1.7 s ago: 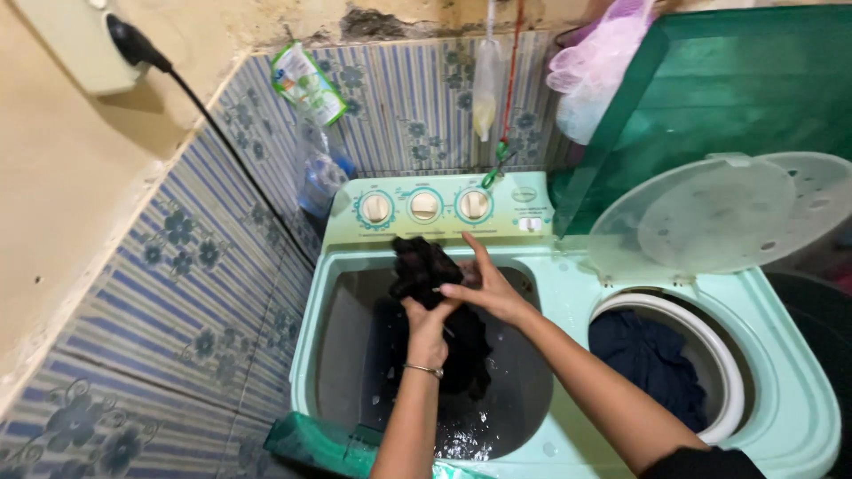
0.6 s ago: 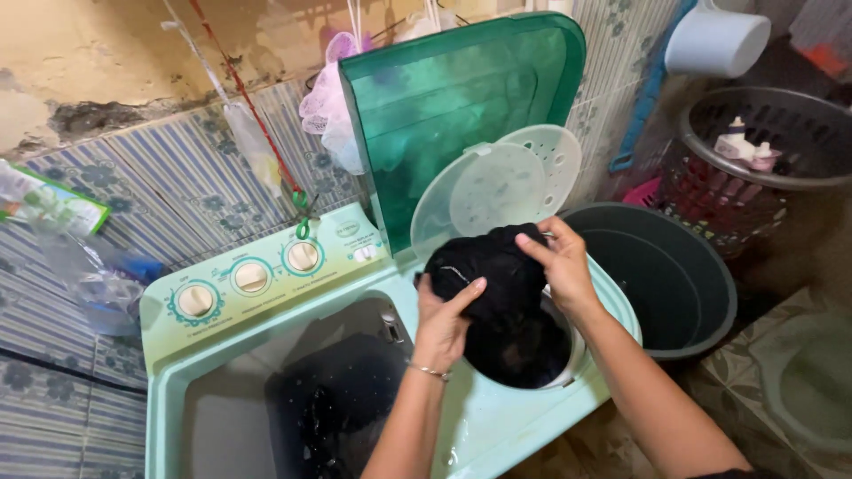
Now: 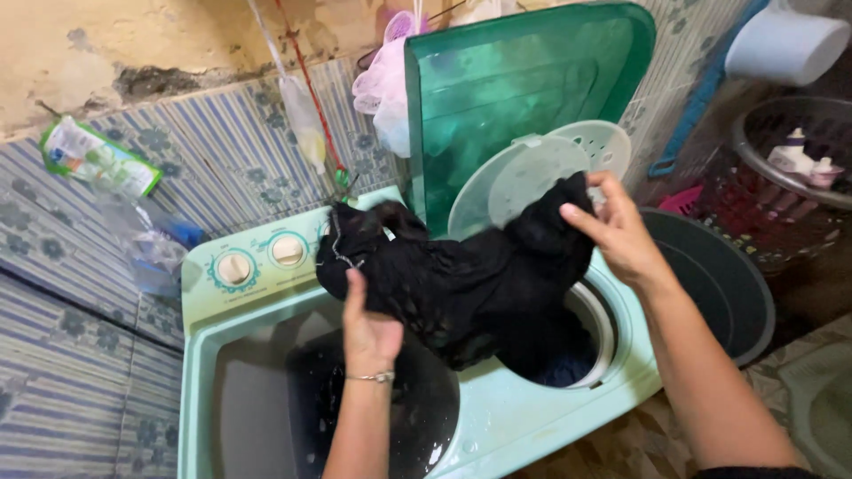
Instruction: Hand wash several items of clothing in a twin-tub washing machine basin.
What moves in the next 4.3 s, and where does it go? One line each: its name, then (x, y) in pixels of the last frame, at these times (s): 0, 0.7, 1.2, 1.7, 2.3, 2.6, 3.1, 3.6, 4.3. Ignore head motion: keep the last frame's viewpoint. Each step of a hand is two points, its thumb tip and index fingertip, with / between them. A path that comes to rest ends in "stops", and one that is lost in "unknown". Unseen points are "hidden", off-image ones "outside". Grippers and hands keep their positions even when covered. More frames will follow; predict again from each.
black garment with reddish pattern: (459, 282) (516, 283) (523, 271) (492, 268) (518, 237) (551, 232) (579, 259) (578, 265) (567, 284)
left hand: (356, 276)/(380, 254) (453, 231)/(467, 222) (470, 282)/(471, 254) (414, 205)/(409, 197) (423, 188)/(392, 182) (427, 186)/(416, 176) (497, 174)/(496, 177) (524, 186)/(511, 195) (502, 210)/(498, 219)
right hand: (569, 206)/(578, 188) (559, 257)/(576, 182) (565, 250)/(574, 198) (576, 281)/(565, 247) (682, 137)/(686, 103) (695, 151)/(694, 130) (726, 174)/(714, 163) (696, 203)/(684, 196) (673, 234)/(660, 225)

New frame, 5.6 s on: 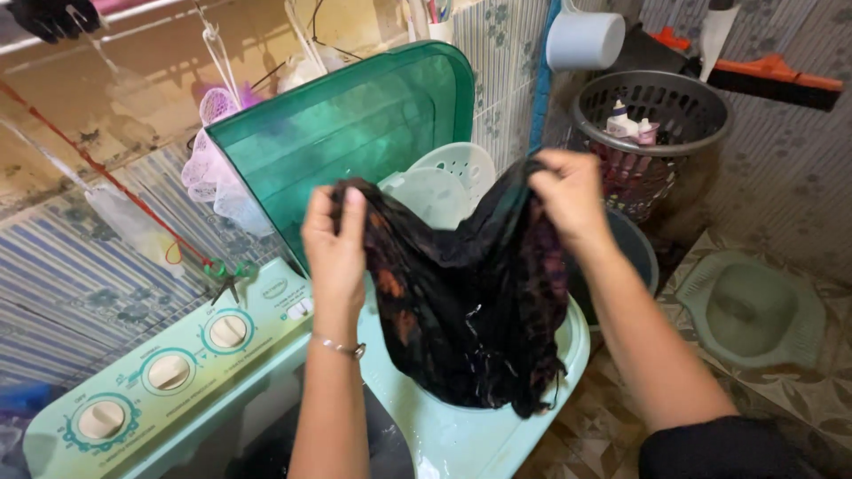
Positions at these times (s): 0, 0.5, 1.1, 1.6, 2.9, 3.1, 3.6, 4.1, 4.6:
black garment with reddish pattern: (466, 306) (470, 333) (470, 356) (471, 368) (471, 361) (467, 362) (471, 363) (468, 357) (479, 347)
left hand: (354, 192)/(359, 198) (438, 354)/(432, 339) (449, 360)/(447, 322) (451, 375)/(442, 328) (450, 341)/(449, 330) (443, 369)/(442, 326) (464, 381)/(446, 333) (463, 377)/(443, 330) (464, 370)/(442, 344)
right hand: (536, 179)/(524, 174) (515, 332)/(510, 310) (495, 391)/(480, 315) (490, 393)/(484, 321) (488, 345)/(477, 319) (480, 377)/(474, 309) (477, 385)/(485, 311) (472, 386)/(483, 312) (442, 389)/(422, 345)

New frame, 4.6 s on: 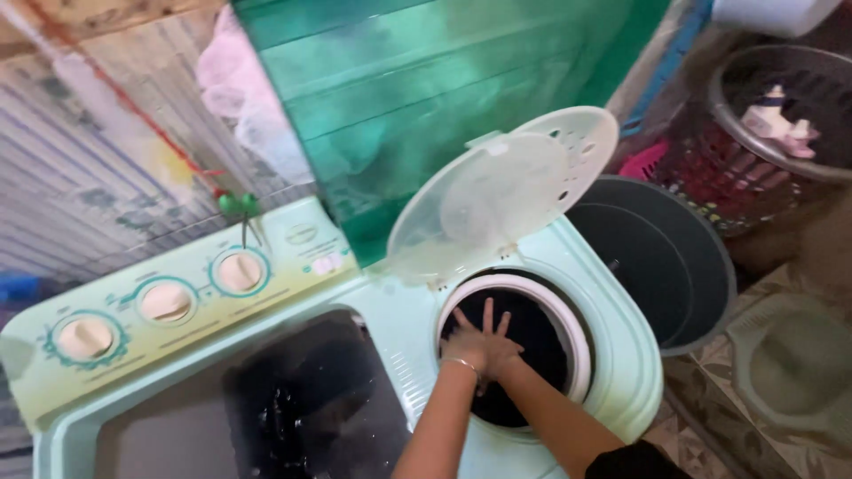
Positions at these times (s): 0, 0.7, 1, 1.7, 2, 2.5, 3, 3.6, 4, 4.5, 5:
black garment with reddish pattern: (513, 339) (509, 339) (494, 348) (490, 334) stops
plain black garment: (282, 419) (282, 419) (282, 419) (282, 419) (282, 419) (282, 419) (224, 451) (249, 455) (255, 477) (268, 456) (248, 442)
left hand: (488, 359)/(468, 320) (503, 365)/(487, 341) (475, 357)/(454, 317) (482, 324)/(445, 302) (408, 310)/(406, 294) (189, 474)/(172, 471) outside outside outside outside (288, 437)/(234, 435)
right hand: (461, 377)/(449, 321) (476, 354)/(458, 301) (513, 388)/(486, 302) (510, 359)/(482, 307) (439, 311)/(438, 286) (281, 437)/(279, 410) (296, 454)/(294, 441) outside/(299, 468) (304, 411)/(285, 399) (252, 407)/(248, 400) (150, 448)/(145, 439)

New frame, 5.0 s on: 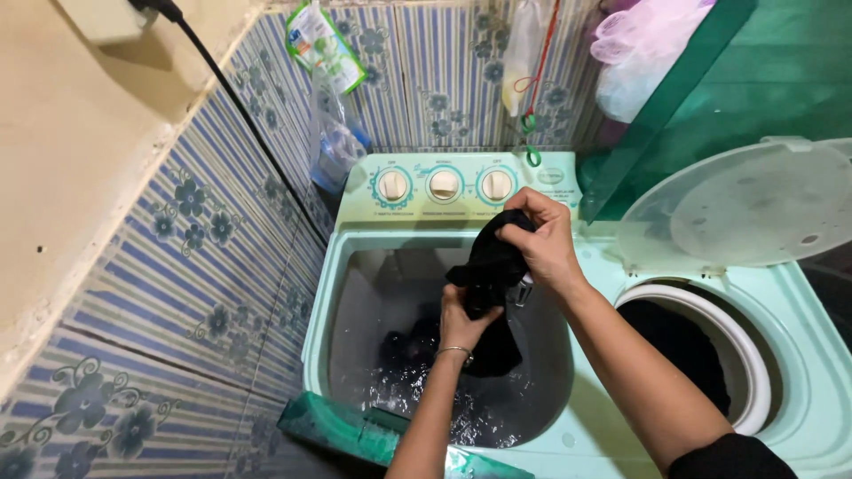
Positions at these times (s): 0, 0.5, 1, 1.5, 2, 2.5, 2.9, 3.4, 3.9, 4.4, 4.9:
plain black garment: (493, 286) (478, 301) (472, 314) (463, 321) (494, 295) (468, 297) (449, 295) (421, 338) (455, 294) (461, 270) (467, 344)
left hand: (499, 309)/(463, 288) (441, 289)/(442, 287) (479, 271)/(465, 276) (456, 268)/(445, 275) (450, 307)/(443, 295) (391, 262)/(395, 248) (435, 266)/(424, 257) (402, 269)/(390, 261) (367, 259)/(369, 244) (374, 242)/(379, 231) (448, 299)/(438, 277)
right hand: (501, 229)/(506, 221) (544, 228)/(549, 217) (493, 298)/(508, 243) (478, 275)/(479, 265) (517, 218)/(520, 206) (524, 268)/(536, 237) (520, 253)/(524, 250) (469, 323)/(469, 310) (515, 233)/(523, 222) (519, 202)/(530, 196) (465, 311)/(471, 297)

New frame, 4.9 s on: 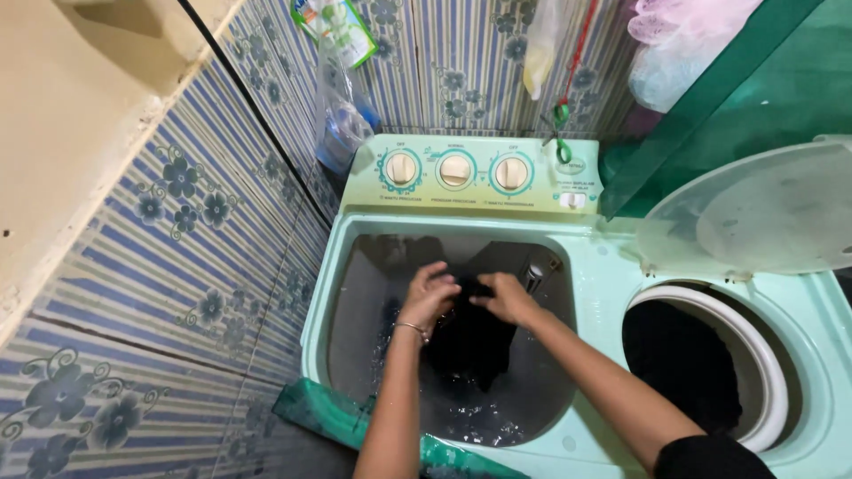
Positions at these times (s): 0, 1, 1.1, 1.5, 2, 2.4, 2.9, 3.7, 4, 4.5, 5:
plain black garment: (473, 333) (459, 344) (460, 340) (458, 284) (481, 219) (452, 316) (475, 319) (474, 200) (467, 231) (455, 321) (459, 266)
left hand: (454, 290)/(444, 267) (449, 368)/(438, 336) (453, 371)/(438, 326) (480, 298)/(449, 272) (461, 306)/(428, 276) (464, 344)/(445, 317) (455, 314)/(437, 278) (467, 279)/(432, 258) (462, 293)/(428, 272) (455, 335)/(426, 291) (464, 215)/(450, 195)
right hand: (471, 304)/(478, 290) (483, 366)/(477, 359) (469, 345)/(461, 334) (463, 259)/(456, 241) (484, 158)/(479, 141) (456, 303)/(460, 293) (457, 349)/(462, 342) (468, 129)/(454, 118) (464, 171)/(450, 152) (456, 339)/(455, 334) (476, 212)/(476, 193)

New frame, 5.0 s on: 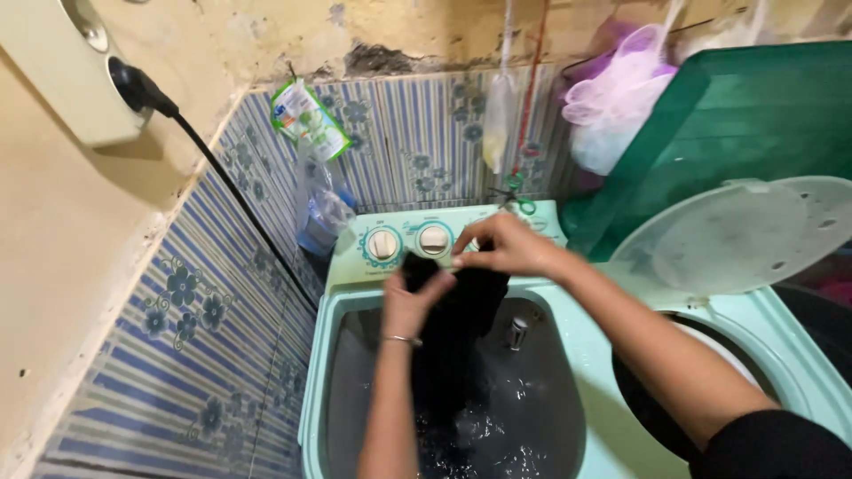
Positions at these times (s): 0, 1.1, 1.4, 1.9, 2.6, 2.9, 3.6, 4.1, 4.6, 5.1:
plain black garment: (453, 326) (461, 399) (451, 412) (459, 303) (449, 400) (452, 412) (488, 290) (467, 362) (466, 359) (468, 385)
left hand: (450, 276)/(433, 258) (448, 392)/(433, 367) (429, 392)/(405, 388) (408, 340)/(432, 333) (446, 399)/(430, 386) (438, 416)/(418, 397) (417, 332)/(449, 314) (452, 319)/(447, 337) (465, 315)/(462, 340) (430, 361)/(470, 364)
right hand: (463, 271)/(460, 253) (469, 385)/(453, 372) (471, 410)/(461, 400) (491, 262)/(449, 240) (460, 385)/(452, 378) (472, 435)/(469, 433) (522, 255)/(511, 233) (515, 398)/(519, 319) (457, 366)/(468, 314) (453, 382)/(469, 350)

